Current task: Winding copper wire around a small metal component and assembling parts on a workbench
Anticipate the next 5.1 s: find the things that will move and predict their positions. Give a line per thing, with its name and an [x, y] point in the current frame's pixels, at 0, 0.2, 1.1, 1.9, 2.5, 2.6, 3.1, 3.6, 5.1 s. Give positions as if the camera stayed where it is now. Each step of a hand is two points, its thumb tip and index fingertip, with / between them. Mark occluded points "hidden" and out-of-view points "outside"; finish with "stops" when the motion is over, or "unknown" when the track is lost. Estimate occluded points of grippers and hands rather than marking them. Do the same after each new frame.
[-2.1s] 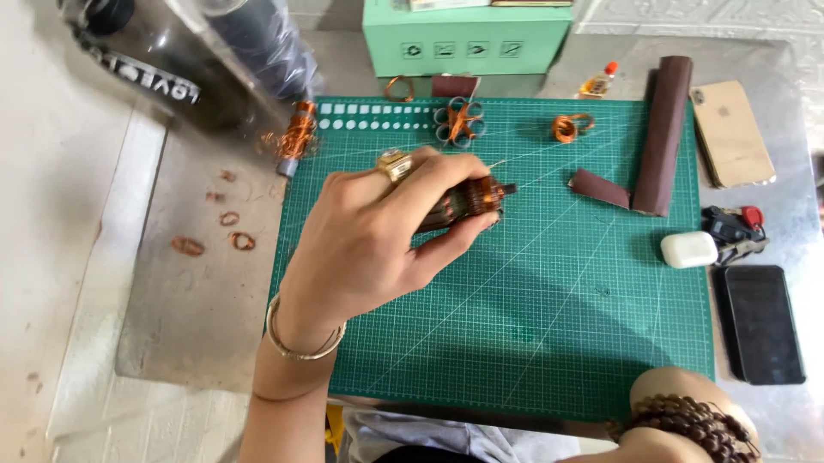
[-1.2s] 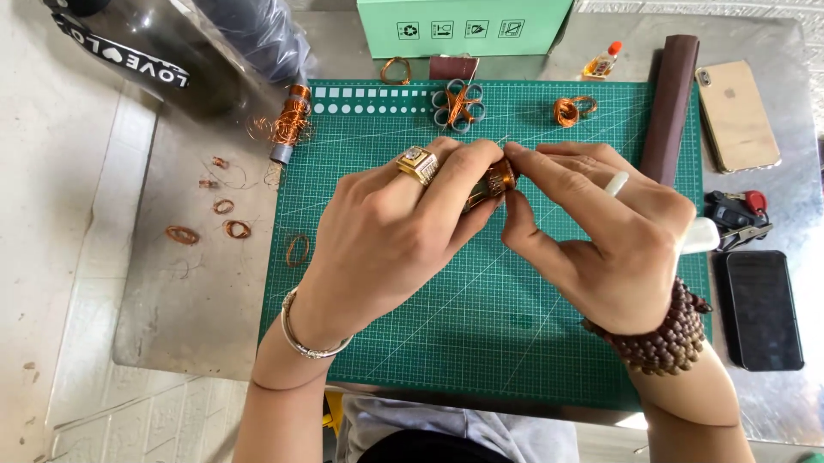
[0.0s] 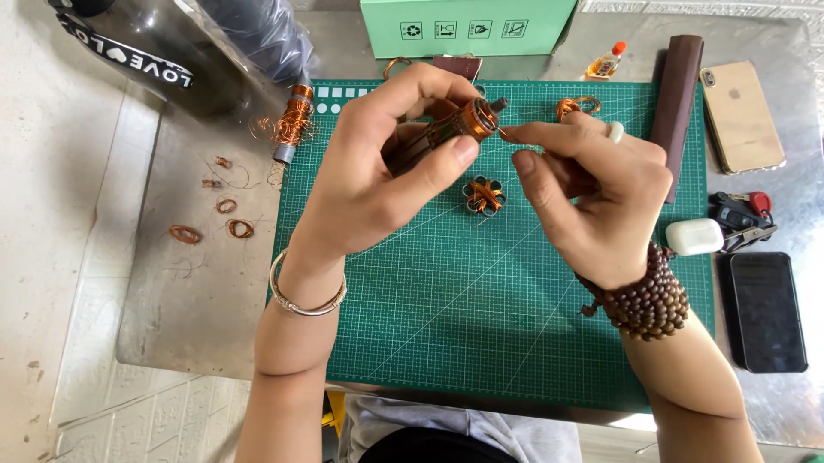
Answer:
copper-wound motor armature: [448, 132] [463, 143] [462, 101] [496, 143] [490, 137] [488, 137] [506, 152] [499, 143] [486, 124]
left hand: [474, 141]/[478, 114] [493, 148]/[496, 127] [473, 102]/[468, 110] [526, 147]/[523, 125] [527, 147]/[515, 124] [522, 146]/[520, 119] [509, 129]/[541, 138] [514, 139]/[535, 127] [497, 124]/[514, 101]
right hand: [519, 146]/[510, 136] [517, 153]/[531, 126] [503, 184]/[491, 208] [546, 140]/[579, 187] [540, 143]/[583, 202] [537, 145]/[578, 200] [518, 154]/[604, 201] [530, 149]/[602, 206] [554, 146]/[586, 203]

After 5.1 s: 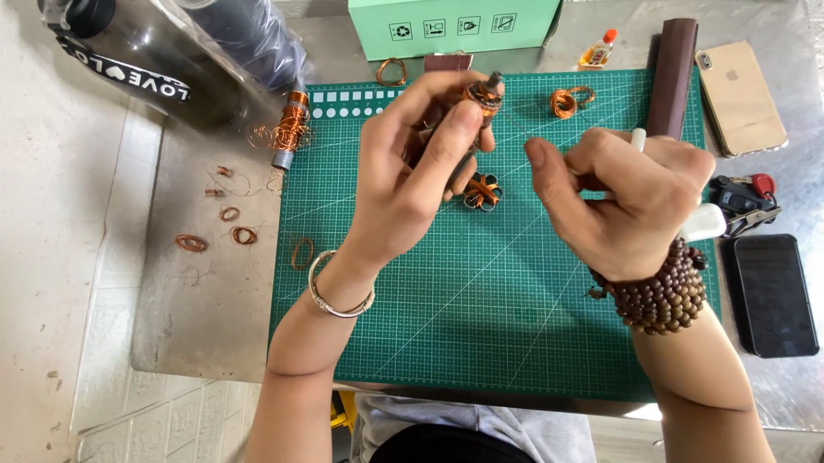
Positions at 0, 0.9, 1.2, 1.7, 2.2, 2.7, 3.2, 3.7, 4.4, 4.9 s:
copper-wound motor armature: [463, 118] [511, 196] [518, 216] [516, 243] [532, 257] [527, 257] [517, 229] [528, 198] [494, 182] [418, 133]
left hand: [473, 117]/[491, 94] [520, 194]/[507, 174] [530, 211]/[510, 189] [546, 237]/[539, 247] [553, 264]/[540, 244] [548, 269]/[545, 227] [539, 234]/[528, 198] [504, 173]/[528, 163] [504, 160]/[514, 164] [470, 134]/[442, 101]
right hand: [535, 137]/[571, 191] [532, 166]/[554, 172] [542, 182]/[552, 180] [557, 221]/[552, 220] [555, 231]/[549, 234] [573, 201]/[545, 210] [514, 152]/[518, 168] [547, 202]/[548, 175] [533, 180]/[536, 161] [518, 192]/[501, 213]

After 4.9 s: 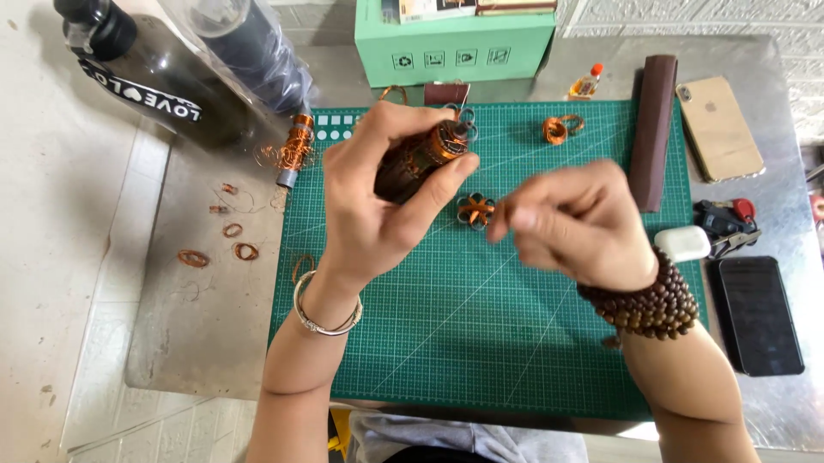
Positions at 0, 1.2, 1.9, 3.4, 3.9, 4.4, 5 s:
copper-wound motor armature: [422, 158] [477, 189] [508, 240] [486, 229] [486, 209] [488, 215] [488, 217]
left hand: [469, 160]/[445, 130] [501, 175]/[536, 151] [542, 255]/[542, 242] [505, 236]/[499, 239] [509, 203]/[500, 228] [507, 213]/[509, 221] [508, 229]/[509, 203]
right hand: [514, 213]/[498, 232] [583, 208]/[540, 164] [543, 194]/[557, 176] [533, 238]/[530, 214] [531, 218]/[542, 190] [529, 222]/[535, 186] [526, 230]/[533, 186]

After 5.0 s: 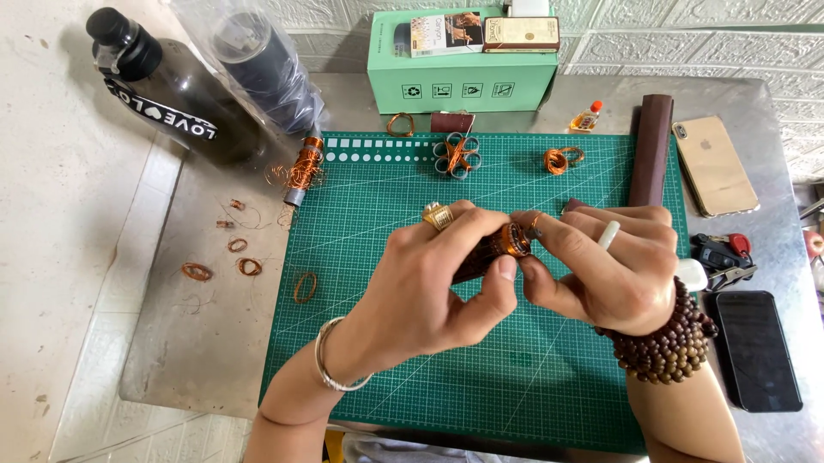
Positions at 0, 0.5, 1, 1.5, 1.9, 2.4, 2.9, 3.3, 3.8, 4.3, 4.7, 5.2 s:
copper-wound motor armature: [489, 250] [495, 236] [494, 235] [484, 232] [477, 213] [484, 238] [480, 228] [485, 218] [481, 233] [448, 249] [498, 280] [505, 301]
left hand: [509, 262]/[510, 236] [501, 225]/[510, 251] [495, 216]/[514, 249] [493, 206]/[511, 243] [499, 214]/[506, 230] [488, 203]/[506, 249] [485, 209]/[504, 237] [495, 223]/[514, 226] [513, 244]/[506, 221] [479, 268]/[482, 221] [520, 295]/[503, 261] [525, 313]/[506, 285]
right hand: [526, 263]/[533, 221] [525, 237]/[538, 221] [529, 225]/[533, 227] [525, 218]/[527, 221] [523, 204]/[523, 204] [526, 212]/[535, 225] [519, 216]/[527, 209] [523, 214]/[535, 213] [546, 195]/[527, 204] [581, 173]/[620, 191] [536, 194]/[515, 139] [535, 271]/[524, 263]

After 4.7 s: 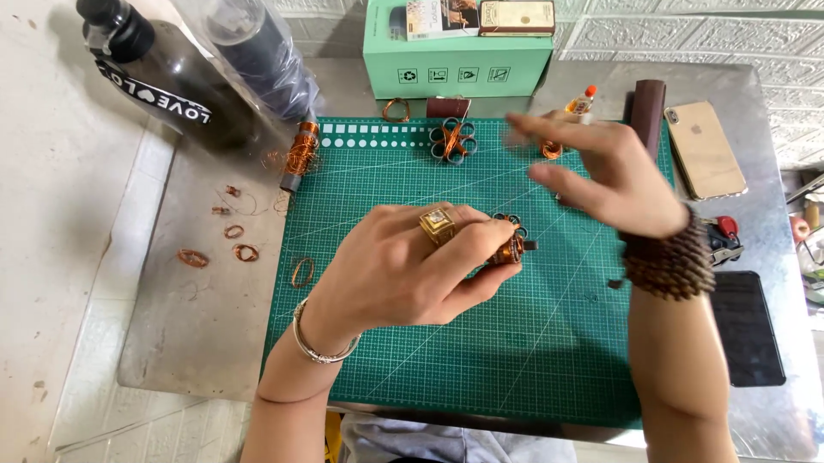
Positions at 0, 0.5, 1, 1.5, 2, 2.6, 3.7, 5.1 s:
copper-wound motor armature: [496, 251] [503, 271] [463, 211] [475, 208] [500, 250] [492, 263] [492, 234] [423, 213]
left hand: [517, 265]/[502, 232] [522, 283]/[504, 255] [486, 218]/[478, 190] [482, 205]/[467, 198] [503, 255]/[488, 248] [500, 261]/[479, 252] [489, 226]/[470, 233] [458, 219]/[439, 179]
right hand: [532, 170]/[511, 116] [532, 242]/[521, 236] [499, 198]/[516, 211] [502, 207]/[508, 203] [509, 206]/[514, 202] [497, 208]/[502, 212] [509, 208]/[508, 204] [490, 197]/[480, 153]

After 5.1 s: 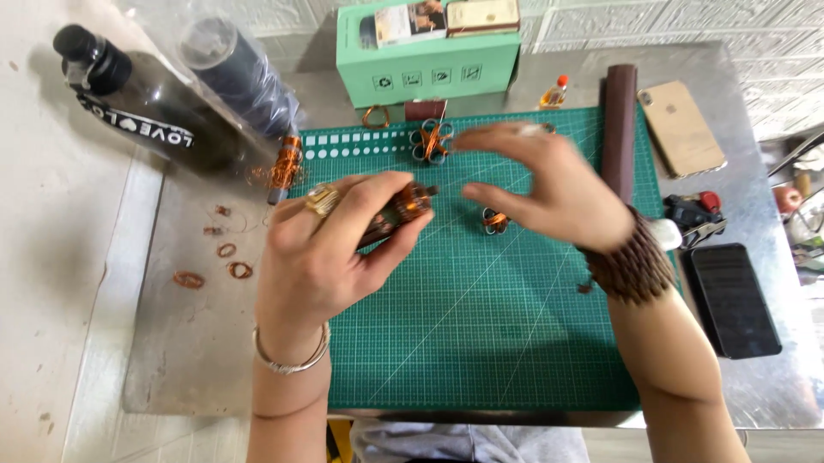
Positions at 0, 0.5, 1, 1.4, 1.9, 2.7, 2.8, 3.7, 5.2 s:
copper-wound motor armature: [393, 212] [383, 214] [399, 222] [409, 224] [413, 223] [420, 230] [420, 229] [416, 200] [370, 241]
left hand: [427, 216]/[404, 179] [417, 210]/[398, 182] [431, 219]/[409, 191] [437, 221]/[419, 193] [441, 223]/[425, 195] [444, 231]/[430, 196] [440, 229]/[427, 196] [454, 206]/[433, 164] [408, 234]/[377, 192]

